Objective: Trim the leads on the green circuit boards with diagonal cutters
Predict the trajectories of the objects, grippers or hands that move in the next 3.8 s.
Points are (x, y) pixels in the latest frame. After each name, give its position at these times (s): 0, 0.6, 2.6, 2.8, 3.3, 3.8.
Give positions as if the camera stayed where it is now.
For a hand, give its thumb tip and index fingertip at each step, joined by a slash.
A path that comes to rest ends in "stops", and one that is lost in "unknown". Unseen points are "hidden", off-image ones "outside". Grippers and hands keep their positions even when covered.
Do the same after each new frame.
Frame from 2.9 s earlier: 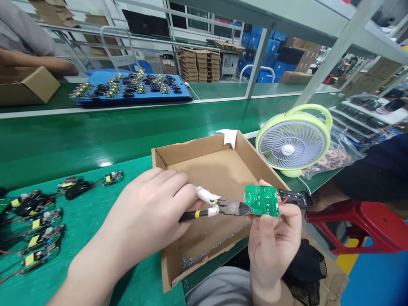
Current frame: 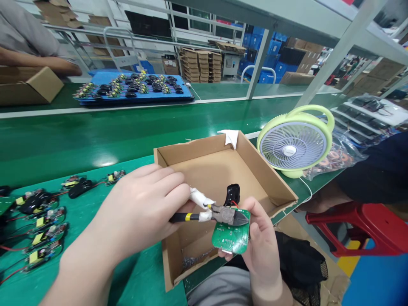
diagonal cutters with taped black and yellow handles: (210, 212) (206, 204) (204, 191) (204, 193) (174, 160) hidden
green circuit board with wired black plug: (231, 231) (229, 233) (247, 225) (246, 226) (237, 220) (193, 129)
left hand: (179, 191)/(177, 210) (176, 187)/(177, 203) (166, 189)/(170, 198) (167, 189)/(170, 199) (138, 172)/(138, 183) unknown
right hand: (250, 222)/(237, 221) (248, 230)/(243, 220) (256, 206)/(244, 210) (259, 206)/(245, 212) (246, 206)/(244, 208) (185, 128)/(189, 127)

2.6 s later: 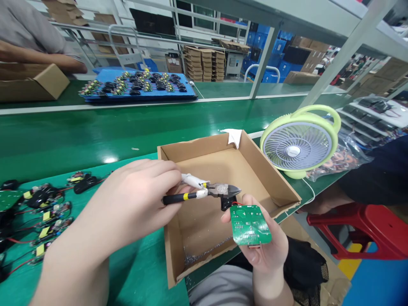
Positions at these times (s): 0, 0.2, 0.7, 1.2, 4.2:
diagonal cutters with taped black and yellow handles: (207, 190) (207, 192) (178, 158) hidden hidden
green circuit board with wired black plug: (250, 224) (249, 226) (240, 219) (196, 128) hidden
left hand: (170, 187)/(173, 196) (170, 187)/(174, 196) (143, 169)/(142, 180) unknown
right hand: (260, 206)/(247, 210) (262, 206)/(248, 212) (250, 206)/(247, 208) (188, 126)/(192, 125) (140, 193)/(131, 177)

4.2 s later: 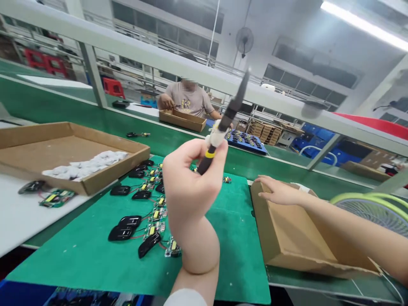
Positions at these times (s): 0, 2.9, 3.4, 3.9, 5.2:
diagonal cutters with taped black and yellow handles: (221, 129) hidden hidden (301, 196) (313, 222)
green circuit board with wired black plug: (227, 180) hidden hidden (325, 222) (344, 235)

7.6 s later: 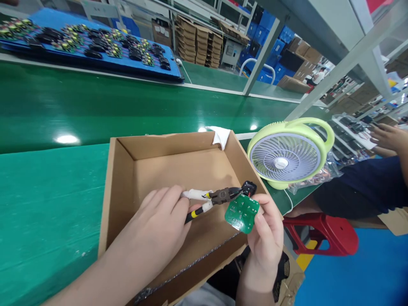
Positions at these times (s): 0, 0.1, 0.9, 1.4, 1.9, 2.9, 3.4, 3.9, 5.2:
diagonal cutters with taped black and yellow handles: (211, 199) (212, 202) (210, 207) (209, 200) (211, 203) (211, 206) (213, 210) stops
green circuit board with wired black plug: (242, 213) (242, 215) (240, 218) (240, 216) (240, 217) (251, 213) stops
left hand: (183, 208)/(189, 211) (185, 209)/(188, 215) (181, 210)/(182, 220) (183, 205)/(182, 214) (182, 211)/(186, 215) (183, 213)/(186, 216) (184, 213)/(185, 218) (180, 218)/(182, 225) (177, 213)/(179, 220)
right hand: (256, 211)/(250, 203) (256, 213)/(250, 204) (254, 214)/(247, 208) (255, 211)/(247, 206) (254, 210)/(246, 206) (266, 206)/(256, 201) stops

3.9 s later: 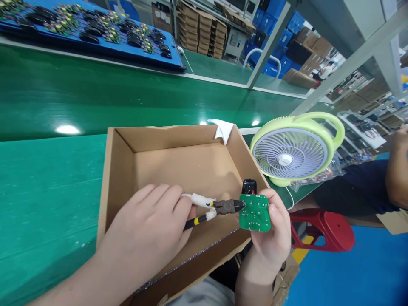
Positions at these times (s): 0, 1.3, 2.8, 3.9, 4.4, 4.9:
left hand: (180, 213)/(183, 220) (178, 208)/(180, 215) (176, 206)/(181, 215) (174, 208)/(179, 227) (174, 208)/(180, 218) (172, 213)/(178, 228)

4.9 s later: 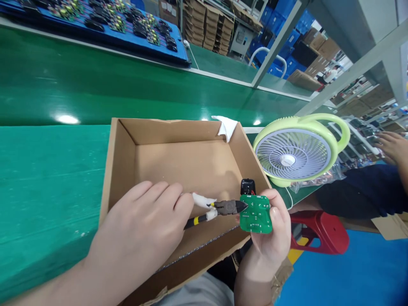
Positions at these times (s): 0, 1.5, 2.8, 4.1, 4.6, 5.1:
diagonal cutters with taped black and yellow handles: (214, 208) (216, 196) (217, 207) (220, 204) (217, 207) (218, 201)
green circuit board with wired black plug: (256, 214) (254, 213) (246, 215) (245, 209) (242, 211) (241, 208)
left hand: (174, 207)/(178, 222) (187, 199)/(189, 204) (178, 204)/(178, 219) (186, 205)/(186, 212) (177, 206)/(180, 220) (189, 202)/(186, 211)
right hand: (271, 203)/(259, 201) (272, 206)/(261, 203) (258, 221)/(257, 213) (255, 211)/(255, 208) (252, 217)/(251, 212) (250, 214)/(252, 208)

